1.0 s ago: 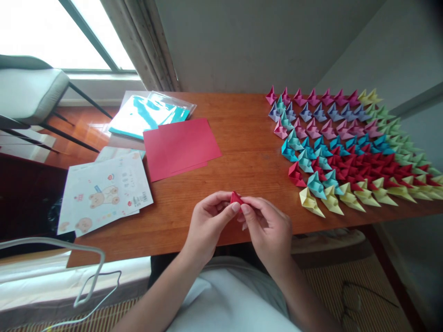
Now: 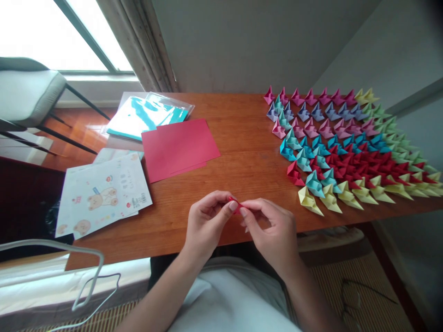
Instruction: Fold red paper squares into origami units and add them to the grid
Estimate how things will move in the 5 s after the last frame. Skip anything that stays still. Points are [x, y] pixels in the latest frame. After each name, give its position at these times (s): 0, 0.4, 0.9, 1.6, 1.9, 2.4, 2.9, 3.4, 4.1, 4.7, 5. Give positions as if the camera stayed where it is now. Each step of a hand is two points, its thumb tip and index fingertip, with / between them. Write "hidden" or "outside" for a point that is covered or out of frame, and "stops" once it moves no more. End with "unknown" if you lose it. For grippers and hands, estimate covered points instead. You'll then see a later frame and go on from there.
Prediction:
left hand: [240, 203]/[237, 204] [246, 206]/[241, 208] [241, 205]/[239, 205] [243, 212]/[240, 208] [240, 212]/[239, 211] [237, 210]/[237, 205] [234, 210]/[239, 209] [230, 211]/[236, 205] [229, 206]/[236, 207] [223, 202]/[227, 205] [216, 200]/[219, 202]
right hand: [244, 211]/[239, 212] [244, 214]/[245, 218] [241, 207]/[239, 206] [246, 203]/[246, 208] [243, 206]/[242, 208] [242, 208]/[242, 205] [244, 210]/[246, 207] [248, 207]/[242, 204] [242, 206]/[237, 207] [248, 204]/[245, 207] [259, 202]/[256, 206]

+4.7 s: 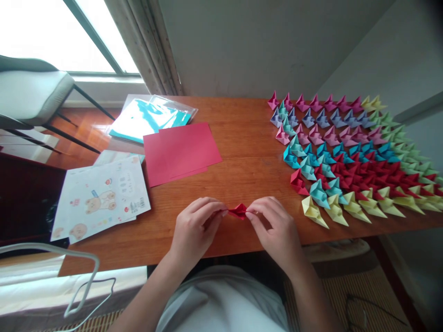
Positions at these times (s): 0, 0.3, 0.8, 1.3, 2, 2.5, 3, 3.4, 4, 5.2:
red origami boat: [239, 211] [238, 209] [233, 212] [233, 211] [230, 208] [235, 208] [252, 213] [243, 210] [246, 214] [393, 155]
left hand: [224, 211]/[228, 213] [216, 208]/[219, 210] [212, 211]/[215, 213] [217, 213]/[221, 211] [209, 209]/[214, 206] [212, 210]/[213, 207] [212, 209]/[213, 207] [212, 209]/[216, 208] [212, 210]/[214, 207] [212, 209]/[213, 206]
right hand: [250, 213]/[246, 217] [261, 212]/[258, 216] [257, 215]/[255, 219] [254, 216]/[251, 215] [236, 211]/[232, 215] [240, 211]/[240, 219] [260, 213]/[257, 221] [249, 213]/[247, 219] [254, 216]/[253, 224] [397, 149]/[398, 151]

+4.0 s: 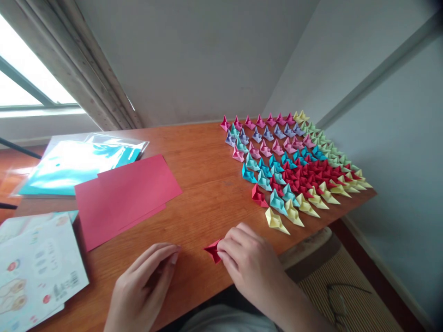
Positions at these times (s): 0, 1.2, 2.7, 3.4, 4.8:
red origami boat: [214, 251] [324, 156] hidden hidden hidden
red paper square: [132, 196] [132, 196] [133, 192] [133, 190] [185, 255]
left hand: [175, 261]/[178, 255] [175, 259]/[177, 253] [147, 226]/[150, 209] [139, 216]/[148, 217] [158, 285]/[176, 271]
right hand: [223, 250]/[223, 261] [324, 151]/[326, 153] [257, 220]/[250, 222] [228, 253]/[220, 259] [223, 298]/[208, 267]

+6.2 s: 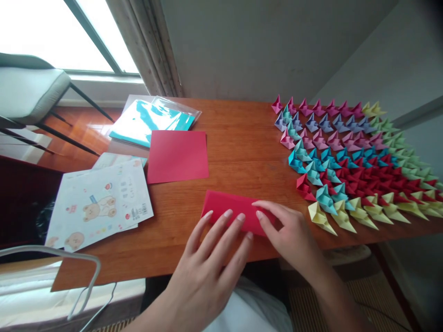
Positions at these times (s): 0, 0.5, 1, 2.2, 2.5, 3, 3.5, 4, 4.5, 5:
red paper square: [234, 213] [234, 209] [236, 211] [237, 212] [238, 215] [244, 217] stops
left hand: [237, 261]/[251, 238] [249, 254]/[246, 218] [248, 251]/[246, 218] [231, 234]/[239, 210] [220, 212]/[209, 173] [224, 207]/[216, 203] stops
right hand: [260, 213]/[252, 206] [255, 210]/[256, 196] [256, 208]/[257, 209] [264, 209]/[261, 212] [270, 213]/[268, 217] [272, 208]/[274, 209] [273, 200]/[276, 199] [275, 199]/[277, 197] stops

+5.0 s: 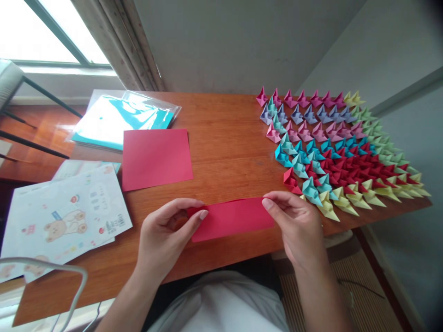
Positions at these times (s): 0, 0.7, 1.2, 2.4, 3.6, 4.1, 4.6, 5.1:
red paper square: [232, 219] [239, 219] [239, 221] [235, 222] [227, 205] [228, 204] [227, 205] [229, 198]
left hand: [208, 213]/[201, 207] [209, 215]/[204, 210] [208, 215]/[205, 212] [205, 214]/[203, 208] [197, 195]/[197, 199] [203, 197]/[210, 196] [214, 200]/[221, 200] [221, 209]/[223, 205]
right hand: [264, 200]/[265, 198] [269, 203]/[274, 198] [270, 205]/[274, 199] [268, 205]/[272, 200] [249, 189]/[248, 191] [247, 189]/[246, 192] [236, 191]/[236, 195] [234, 199]/[233, 198]

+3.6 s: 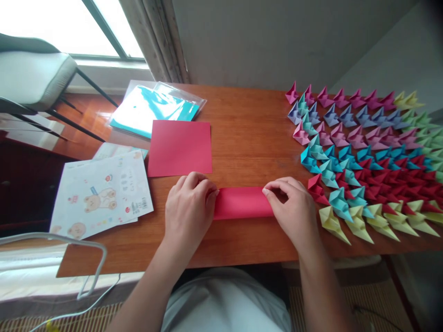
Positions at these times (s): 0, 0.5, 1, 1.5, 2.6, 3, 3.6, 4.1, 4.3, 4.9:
left hand: [214, 189]/[214, 193] [220, 191]/[226, 192] [230, 196]/[237, 197] [236, 206]/[238, 203] [209, 223]/[222, 203] [275, 262]/[263, 220] [229, 262]/[224, 225] [233, 264]/[225, 224] stops
right hand: [268, 190]/[267, 192] [265, 190]/[263, 192] [254, 190]/[253, 194] [251, 198]/[250, 197] [274, 204]/[269, 188] [273, 204]/[269, 188] [277, 204]/[269, 189] [260, 215]/[263, 198] [262, 216]/[262, 200] [260, 217]/[261, 202]

